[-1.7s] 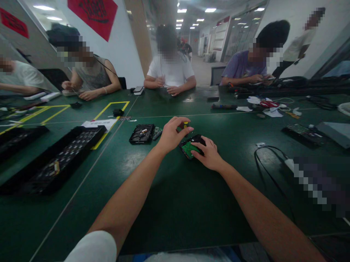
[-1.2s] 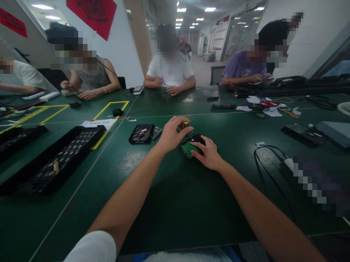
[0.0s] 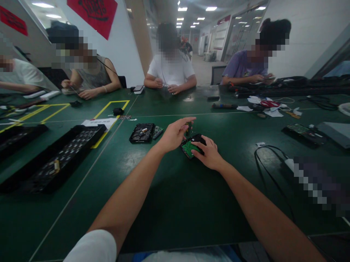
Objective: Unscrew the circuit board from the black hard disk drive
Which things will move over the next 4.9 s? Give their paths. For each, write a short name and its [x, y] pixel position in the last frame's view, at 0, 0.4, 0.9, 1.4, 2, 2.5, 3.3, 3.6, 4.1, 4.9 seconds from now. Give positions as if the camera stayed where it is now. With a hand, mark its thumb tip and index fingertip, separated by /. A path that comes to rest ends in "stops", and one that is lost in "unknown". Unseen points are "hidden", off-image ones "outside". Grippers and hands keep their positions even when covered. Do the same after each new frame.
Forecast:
left hand: [188, 126]/[196, 119] [191, 127]/[191, 120] [191, 128]/[193, 120] [194, 130]/[195, 122] [193, 130]/[192, 124] [188, 127]/[196, 119] stops

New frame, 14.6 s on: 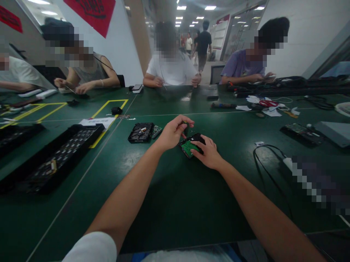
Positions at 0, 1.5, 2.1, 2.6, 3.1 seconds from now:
left hand: [188, 125]/[193, 123] [190, 124]/[192, 118] [190, 125]/[193, 115] [192, 127]/[194, 118] [191, 127]/[195, 121]

